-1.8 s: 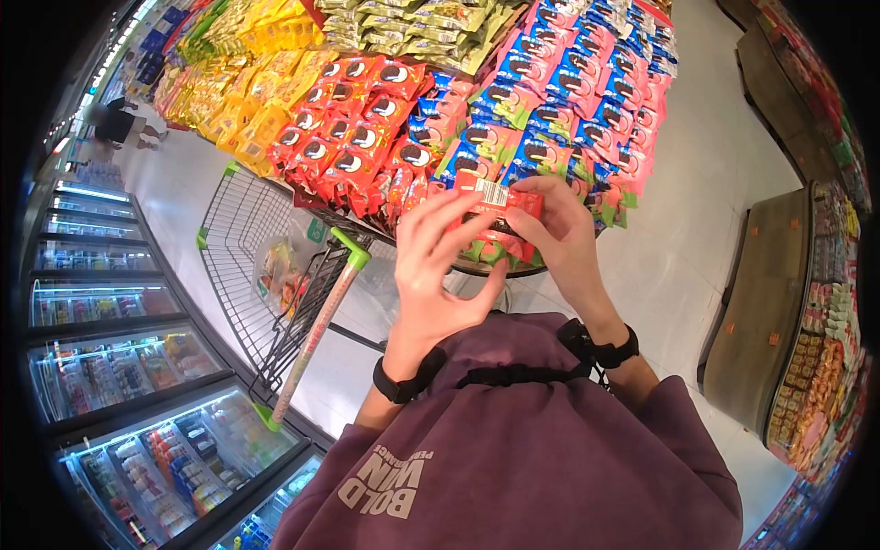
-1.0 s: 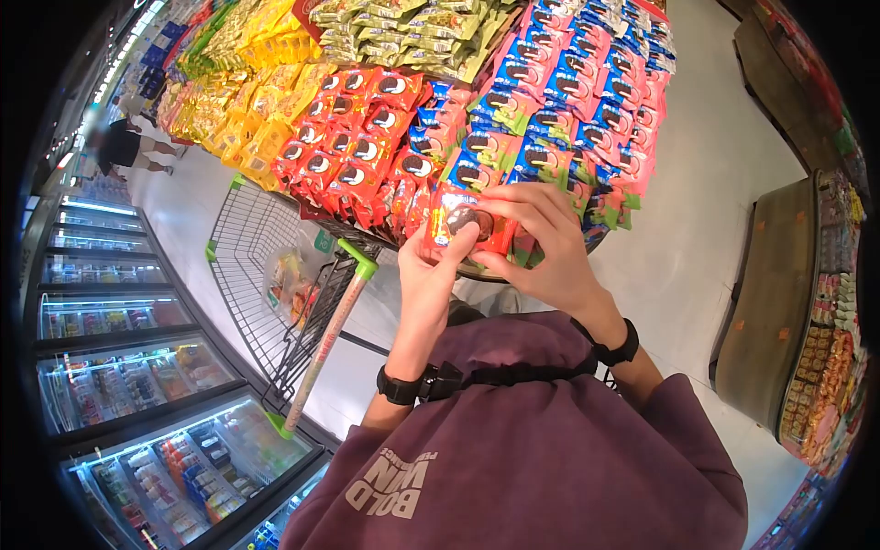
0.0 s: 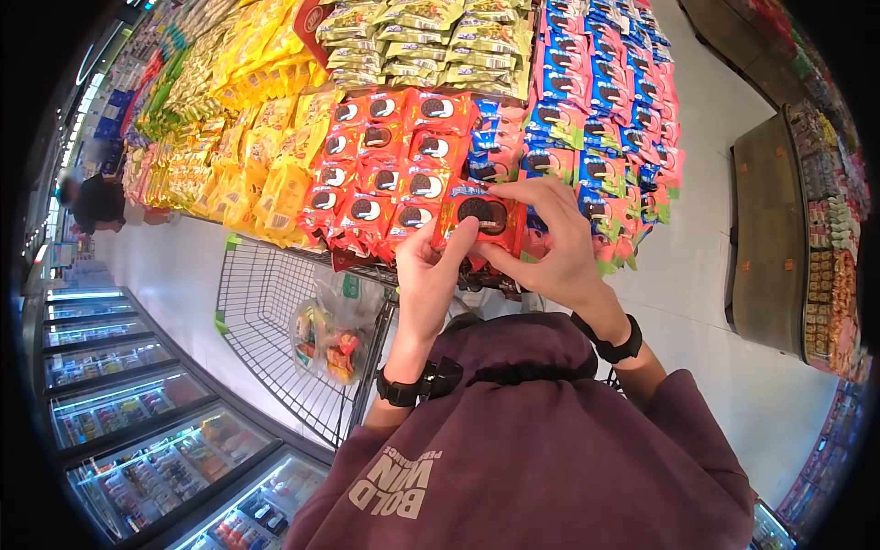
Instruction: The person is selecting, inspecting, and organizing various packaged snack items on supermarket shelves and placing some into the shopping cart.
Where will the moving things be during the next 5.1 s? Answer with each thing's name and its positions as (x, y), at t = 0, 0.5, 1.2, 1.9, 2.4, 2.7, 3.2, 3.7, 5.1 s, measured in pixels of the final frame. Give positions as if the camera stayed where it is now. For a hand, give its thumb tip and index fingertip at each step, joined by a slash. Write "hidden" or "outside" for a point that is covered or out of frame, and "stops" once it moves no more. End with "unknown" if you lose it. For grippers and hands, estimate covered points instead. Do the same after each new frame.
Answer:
red Oreo cookie packet: (481, 217) (423, 224) (362, 192) (359, 174) (359, 172) (360, 172) (364, 169) (358, 175) (368, 170)
left hand: (470, 225)/(479, 210) (414, 230)/(425, 217) (341, 223)/(329, 205) (373, 212)/(363, 184) (368, 206)/(368, 178) (374, 210)/(371, 180) unknown
right hand: (488, 246)/(501, 193) (429, 249)/(429, 204) (372, 214)/(369, 177) (377, 190)/(376, 173) (402, 211)/(384, 178) (397, 210)/(392, 171) (381, 187)/(393, 147) (402, 171)/(407, 152) (377, 196)/(373, 179)

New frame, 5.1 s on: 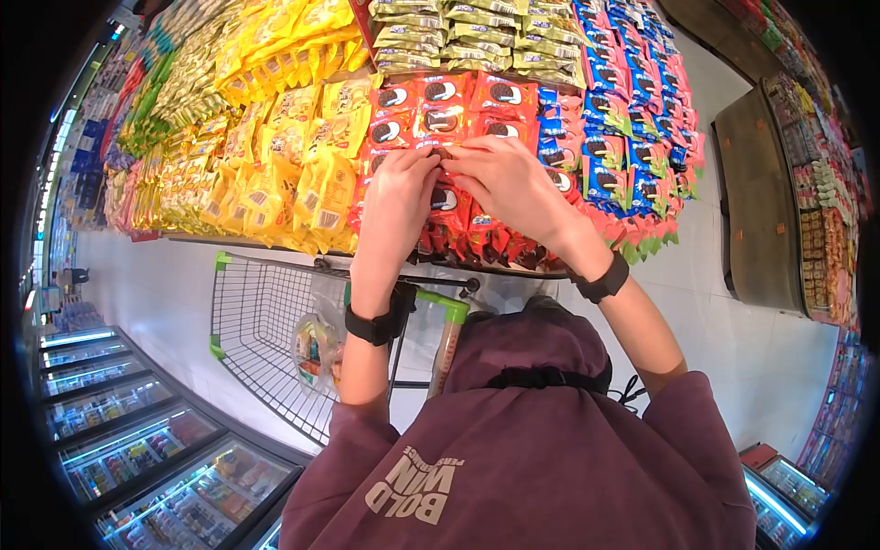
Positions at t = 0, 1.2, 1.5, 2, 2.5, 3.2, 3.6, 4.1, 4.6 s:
clear plastic bag with green logo: (331, 300) (331, 300) (331, 300) (331, 300) (331, 300) (331, 300) (377, 317) (401, 304) (414, 313)
left hand: (436, 172)/(435, 152) (496, 214)/(501, 193) (505, 230)/(511, 207) (457, 344)/(435, 334) (463, 357)/(453, 359) (386, 362)/(374, 356) (396, 349)/(391, 341) (404, 363)/(405, 366) (422, 358)/(424, 362)
right hand: (460, 181)/(453, 163) (525, 199)/(518, 179) (526, 215)/(518, 193) (515, 332)/(499, 325) (502, 359)/(482, 342) (535, 343)/(518, 341) (362, 338)/(356, 339) (404, 319)/(404, 311) (412, 320)/(416, 314)

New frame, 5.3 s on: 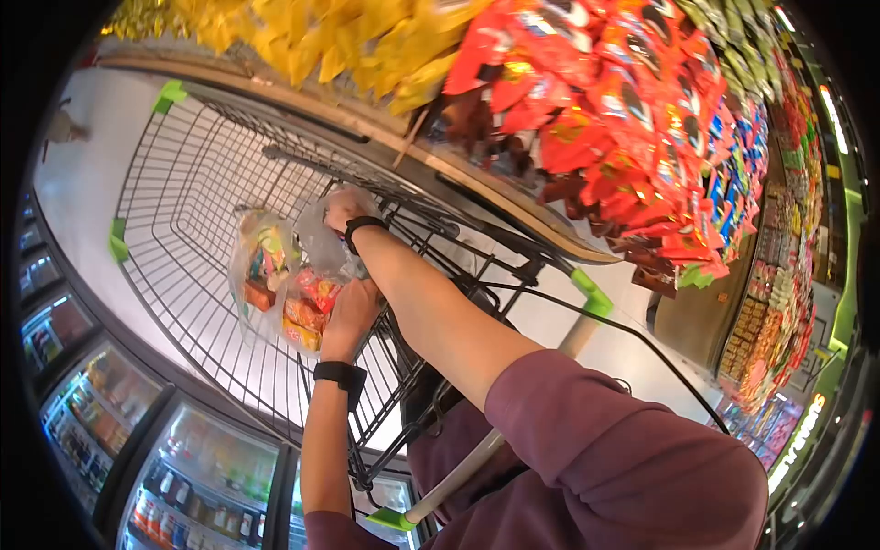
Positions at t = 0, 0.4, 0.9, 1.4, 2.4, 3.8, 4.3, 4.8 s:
brown chocolate chip cookie packet: hidden hidden (498, 347) (624, 343) (650, 329) (741, 313) (756, 316) (750, 322)
clear plastic bag with green logo: (334, 236) (354, 236) (376, 231) stops
left hand: (376, 291)/(375, 289) (372, 300)/(370, 276) (420, 323)/(435, 295) (635, 334)/(621, 323) (659, 325)/(653, 294) (748, 306)/(728, 296) (765, 328)/(749, 313) (740, 337)/(753, 316)
right hand: (335, 209)/(336, 206) (337, 229)/(339, 229) (568, 348)/(552, 329) (661, 312)/(650, 314) (674, 274)/(664, 285) (758, 312)/(740, 317) (766, 306)/(749, 310) (747, 335)/(754, 311)

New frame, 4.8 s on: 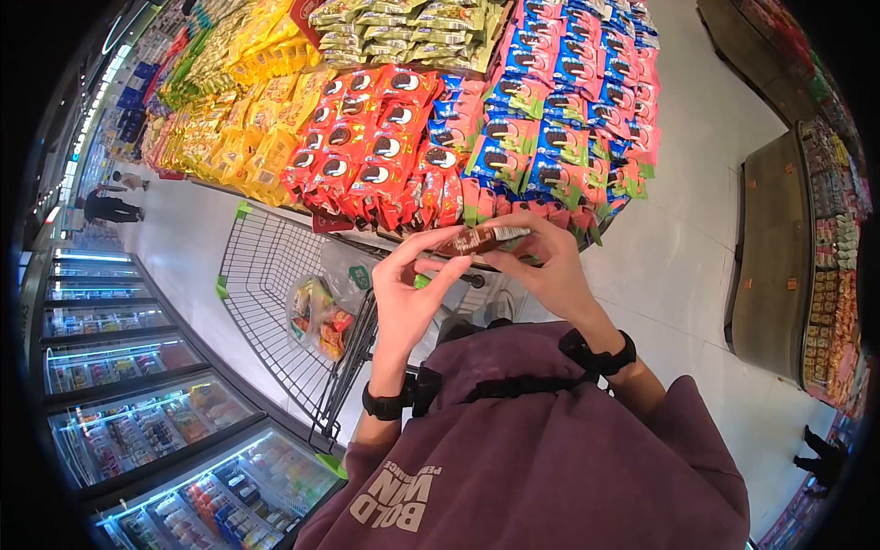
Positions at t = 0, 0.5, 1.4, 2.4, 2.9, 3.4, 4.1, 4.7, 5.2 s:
brown chocolate chip cookie packet: (481, 241) (479, 240) (472, 220) (490, 237) (479, 255) (446, 276) (375, 318) (376, 348) (386, 354)
left hand: (463, 259)/(457, 231) (470, 260)/(460, 235) (448, 245)/(427, 221) (468, 256)/(452, 222) (457, 256)/(441, 224) (465, 303)/(451, 274) (387, 344)/(381, 321) (384, 376)/(380, 347) (388, 353)/(378, 332)
right hand: (490, 256)/(489, 228) (489, 263)/(492, 223) (497, 231)/(495, 198) (483, 262)/(485, 217) (480, 279)/(486, 237) (466, 263)/(477, 233) (402, 325)/(405, 301) (406, 351)/(391, 329) (407, 359)/(398, 340)

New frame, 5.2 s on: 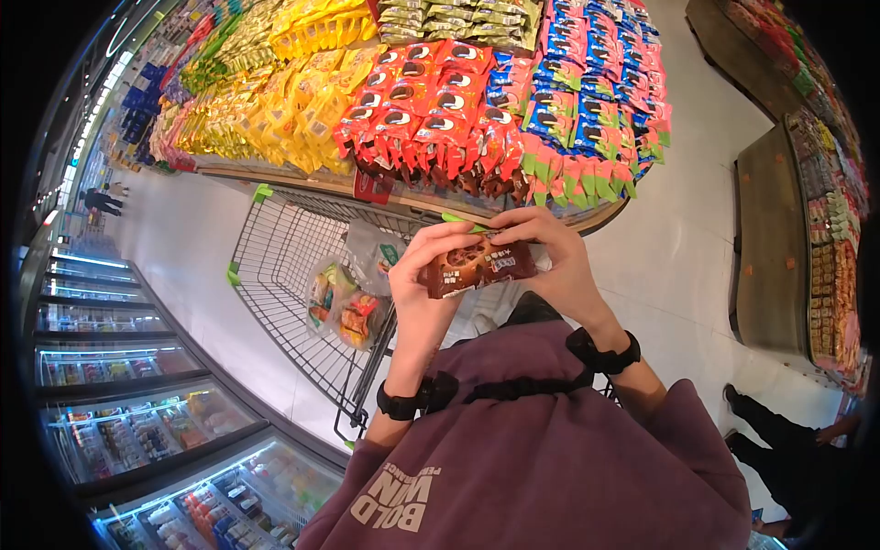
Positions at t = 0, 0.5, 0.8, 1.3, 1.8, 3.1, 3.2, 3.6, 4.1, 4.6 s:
brown chocolate chip cookie packet: (478, 264) (531, 191) (554, 146) (564, 117) (591, 115) (551, 90) (554, 83) (579, 65) outside outside
left hand: (476, 269)/(474, 237) (525, 203)/(533, 168) (561, 159)/(554, 126) (577, 130)/(560, 105) (561, 131)/(557, 106) (536, 102)/(518, 93) (542, 93)/(523, 82) (542, 67)/(548, 84) (509, 25)/(510, 25) outside
right hand: (499, 270)/(498, 240) (546, 200)/(551, 170) (574, 160)/(576, 135) (603, 128)/(608, 91) (601, 136)/(593, 109) (583, 88)/(578, 71) (590, 73)/(587, 73) (600, 47)/(606, 52) outside outside

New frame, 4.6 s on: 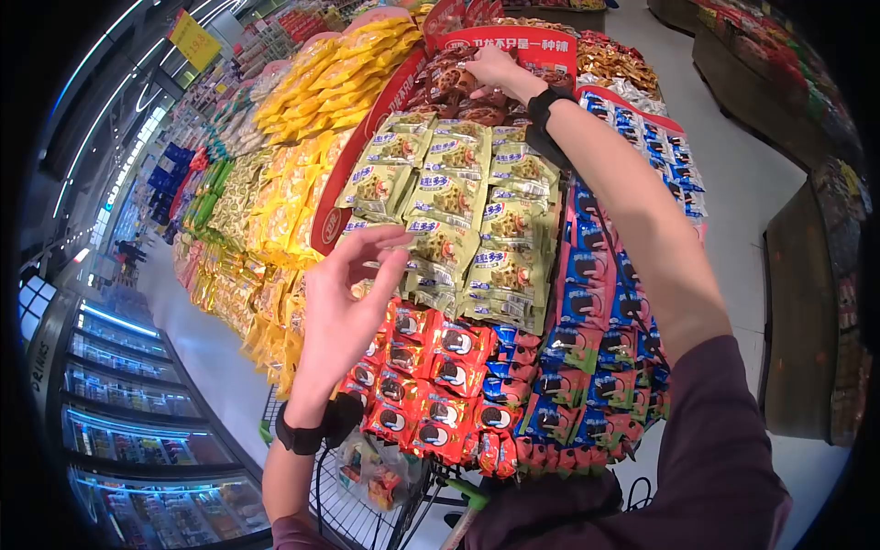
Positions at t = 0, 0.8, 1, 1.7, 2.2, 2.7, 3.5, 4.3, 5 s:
brown chocolate chip cookie packet: (455, 82) (427, 86) (427, 90) hidden hidden hidden hidden hidden hidden
clear plastic bag with green logo: (403, 460) (403, 460) (403, 460) (403, 460) (403, 460) (403, 460) (402, 442) (418, 443) (403, 438)
left hand: (401, 255)/(401, 234) (373, 246)/(375, 228) (376, 249)/(377, 230) (419, 435)/(420, 417) (497, 518)/(467, 514) (474, 525)/(462, 519) (409, 451)/(414, 443) (411, 445)/(408, 439) (404, 446)/(402, 443)
right hand: (463, 64)/(470, 74) (427, 99)/(421, 78) (435, 99)/(412, 84) (626, 314)/(616, 291) (643, 484)/(637, 478) (516, 526)/(490, 520) (481, 511)/(472, 508) (482, 510)/(485, 508) (478, 506)/(473, 507)

